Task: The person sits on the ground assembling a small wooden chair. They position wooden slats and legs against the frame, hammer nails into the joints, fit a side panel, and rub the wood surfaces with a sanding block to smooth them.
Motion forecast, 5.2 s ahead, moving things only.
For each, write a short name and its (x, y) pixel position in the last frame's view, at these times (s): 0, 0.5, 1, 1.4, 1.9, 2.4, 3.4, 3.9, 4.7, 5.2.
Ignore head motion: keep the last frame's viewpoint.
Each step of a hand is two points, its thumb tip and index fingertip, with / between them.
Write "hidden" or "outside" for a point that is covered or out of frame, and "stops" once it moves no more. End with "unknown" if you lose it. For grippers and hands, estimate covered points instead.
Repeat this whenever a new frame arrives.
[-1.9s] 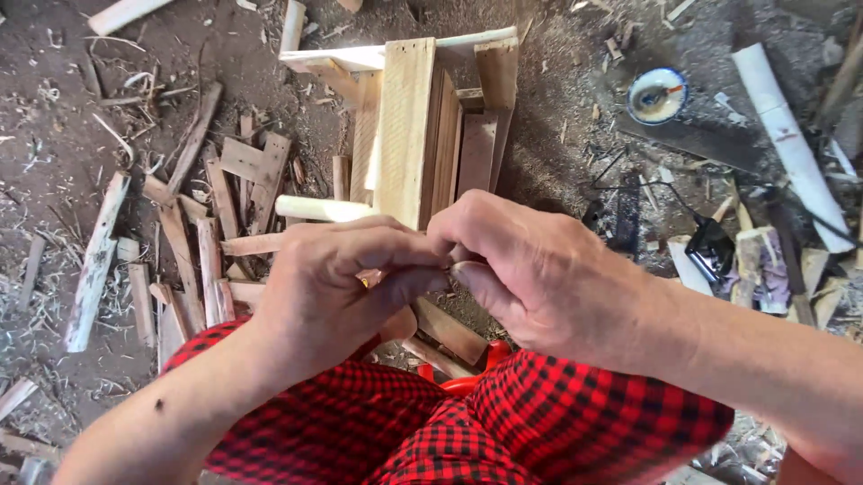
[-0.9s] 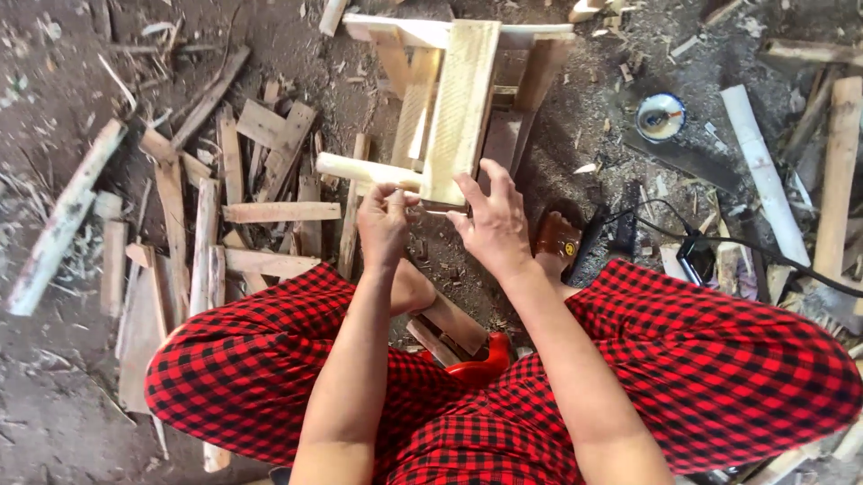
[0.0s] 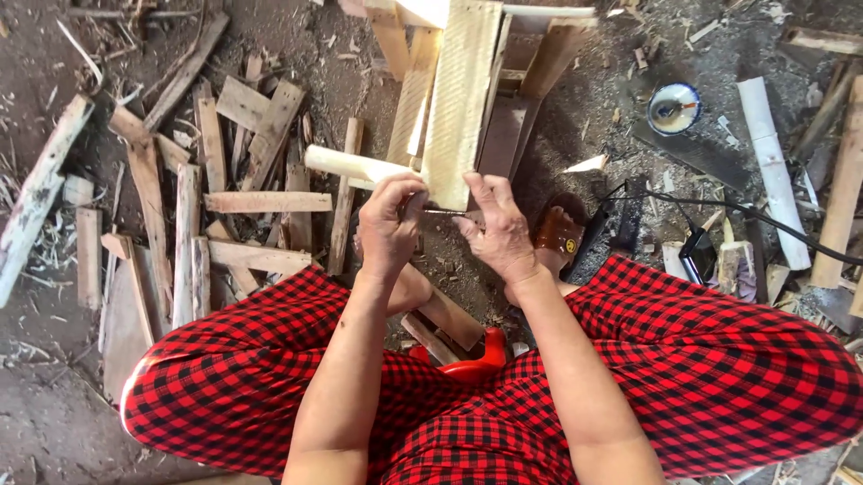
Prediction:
small wooden chair frame: (456, 92) (458, 100) (453, 100) (452, 102) (444, 103) (491, 101) (461, 93) (459, 106) (446, 101) (449, 98)
pale wide wooden slat: (460, 101) (457, 108) (449, 104) (448, 102) (446, 100) (478, 90) (463, 92) (465, 112) (458, 107) (457, 105)
claw hammer with black handle: (587, 242) (587, 242) (587, 242) (587, 242) (587, 242) (587, 242) (570, 245) (566, 248) (549, 261) (510, 247)
left hand: (423, 192)/(427, 192) (425, 196)/(425, 197) (454, 204)/(452, 202) (451, 204)/(451, 200) (449, 208)/(449, 204) (451, 205)/(452, 196) (453, 204)/(453, 199) (468, 206)/(469, 206) stops
right hand: (455, 215)/(464, 174) (453, 215)/(456, 182) (470, 213)/(467, 177) (470, 224)/(466, 187) (643, 377)/(658, 319) (597, 298)/(603, 283) (534, 291)/(533, 276) (657, 371)/(665, 371) (514, 268)/(538, 220) (487, 246)/(507, 199)

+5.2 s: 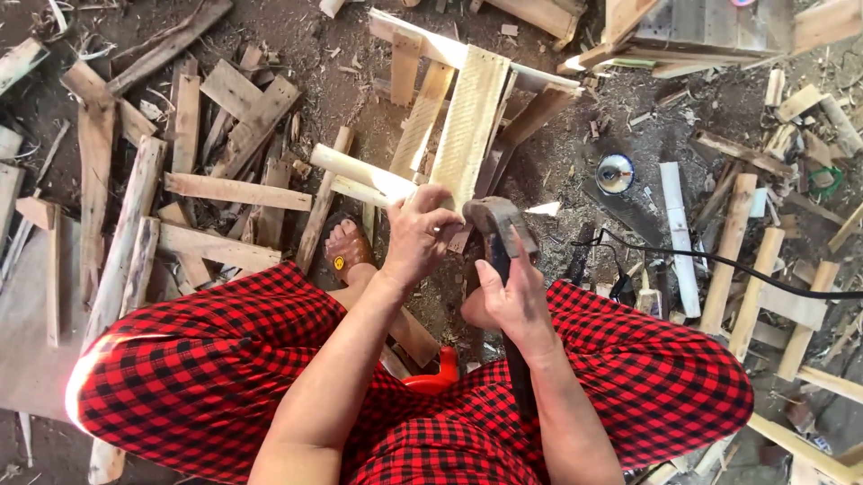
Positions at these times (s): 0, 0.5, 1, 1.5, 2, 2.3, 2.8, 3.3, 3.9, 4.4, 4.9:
left hand: (462, 225)/(460, 225) (459, 226)/(456, 227) (457, 226)/(452, 230) (452, 230)/(463, 220) (454, 234)/(463, 221) (455, 233)/(459, 228) (456, 231)/(456, 227) (454, 236)/(456, 226) (461, 233)/(462, 228) (464, 231)/(462, 229) (441, 230)/(448, 214)
right hand: (479, 262)/(502, 223) (479, 262)/(498, 226) (474, 270)/(493, 231) (484, 260)/(508, 227) (484, 267)/(505, 232) (483, 270)/(509, 234) (480, 273)/(503, 233) (498, 263)/(510, 227) (485, 260)/(501, 228) (471, 247)/(498, 213) (479, 258)/(502, 223)

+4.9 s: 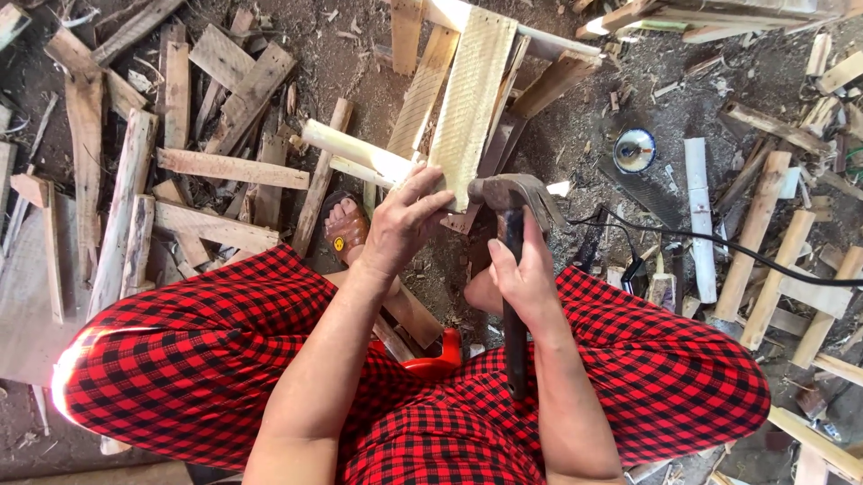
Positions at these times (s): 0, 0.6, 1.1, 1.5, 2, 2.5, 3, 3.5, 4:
pale wide wooden slat: (472, 102) (469, 108) (473, 111) (478, 115) (468, 109) (472, 113) (470, 116) (476, 107) (477, 121)
claw hammer with black handle: (512, 240) (518, 259) (526, 264) (522, 250) (512, 264) (509, 258) (510, 260) (500, 254) (522, 245)
right hand: (484, 243)/(510, 205) (491, 262)/(510, 222) (489, 262)/(509, 234) (486, 256)/(518, 223) (482, 262)/(508, 221) (478, 259)/(508, 234) (486, 257)/(500, 229) (478, 259)/(496, 223) (496, 239)/(516, 216)

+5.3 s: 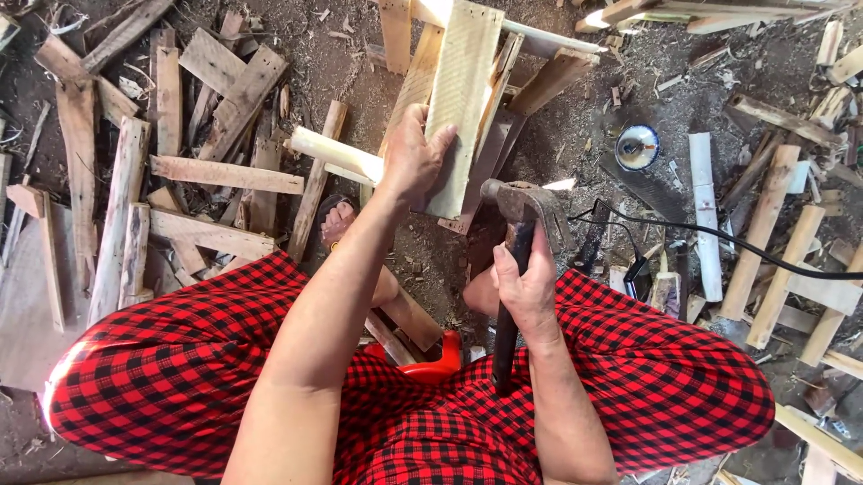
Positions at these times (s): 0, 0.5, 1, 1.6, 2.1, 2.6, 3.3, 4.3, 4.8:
claw hammer with black handle: (520, 248) (513, 250) (493, 263) (517, 276) (517, 268) (563, 267) (557, 264) (518, 282) (490, 268)
right hand: (502, 249)/(525, 215) (490, 252)/(511, 221) (469, 263)/(482, 244) (479, 277)/(495, 262) (492, 271)/(511, 235) (539, 261)/(544, 254) (540, 266)/(558, 225) (493, 282)/(505, 252) (472, 275)/(476, 257)

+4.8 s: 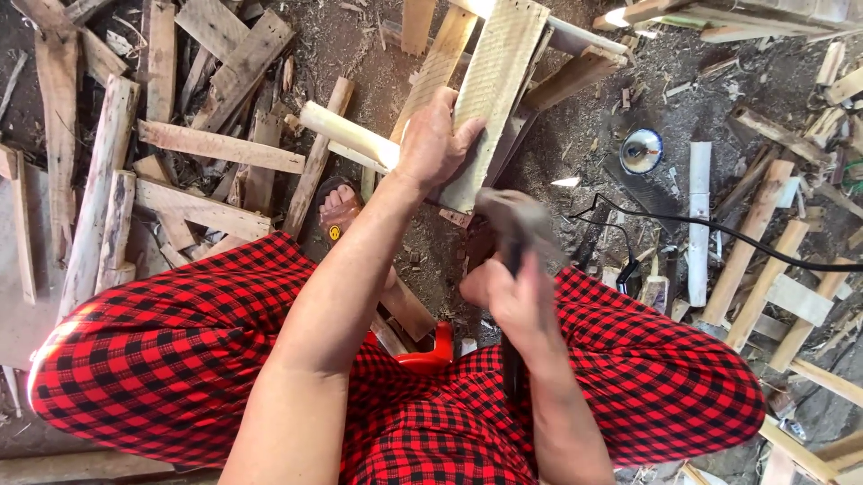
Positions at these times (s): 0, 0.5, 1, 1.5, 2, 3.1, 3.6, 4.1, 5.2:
small wooden chair frame: (472, 86) (471, 86) (471, 86) (474, 85) (469, 85) (480, 90) (508, 111) (505, 118) (493, 73)
pale wide wooden slat: (492, 102) (493, 102) (494, 104) (496, 104) (491, 102) (502, 98) (515, 109) (499, 117) (501, 83)
claw hammer with black handle: (512, 259) (503, 257) (501, 252) (502, 259) (489, 255) (702, 410) (584, 444) hidden hidden
left hand: (484, 124)/(466, 107) (485, 121)/(467, 111) (484, 127)/(465, 109) (484, 126)/(467, 108) (478, 125)/(461, 106) (464, 161)/(466, 93) (451, 202)/(468, 177) (477, 128)/(483, 75) (423, 193)/(450, 159)
right hand: (494, 264)/(499, 247) (488, 259)/(502, 224) (479, 258)/(506, 231) (485, 262)/(498, 235) (467, 249)/(496, 225) (664, 416)/(688, 378) (650, 371)/(639, 365) (556, 305)/(555, 293) (486, 166)/(486, 124)

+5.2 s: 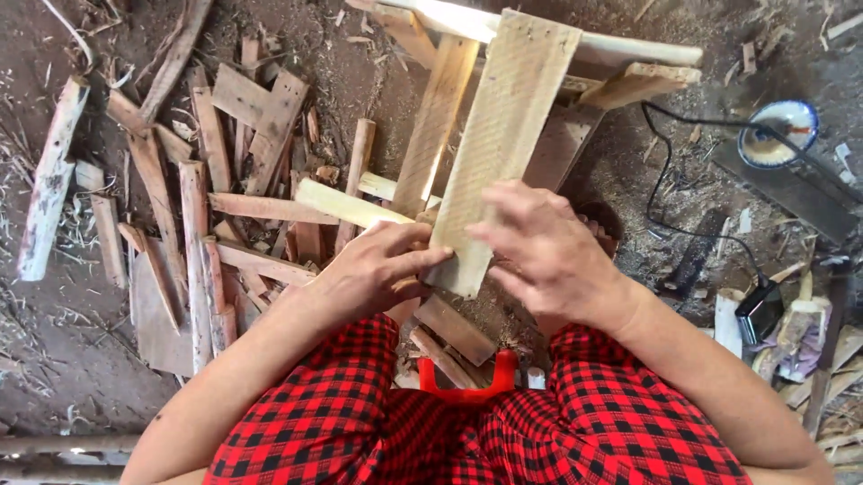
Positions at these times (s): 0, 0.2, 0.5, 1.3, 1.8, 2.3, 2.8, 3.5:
small wooden chair frame: (492, 141) (483, 162) (481, 152) (478, 147) (503, 170) (524, 168) (511, 175) (601, 152)
pale wide wooden slat: (503, 154) (492, 181) (493, 167) (482, 159) (496, 196) (506, 197) (494, 198) (580, 160)
left hand: (427, 286)/(448, 253) (414, 307)/(418, 226) (420, 297)/(428, 246) (415, 302)/(417, 248) (480, 165)/(466, 125) (512, 157)/(510, 150) (482, 165)/(473, 140) (629, 108)/(605, 123)
right hand: (491, 260)/(478, 220) (543, 198)/(544, 178) (513, 179)/(524, 198) (405, 221)/(417, 231) (636, 107)/(634, 80) (649, 112)/(652, 87) (640, 123)/(661, 76) (692, 189)/(723, 174)

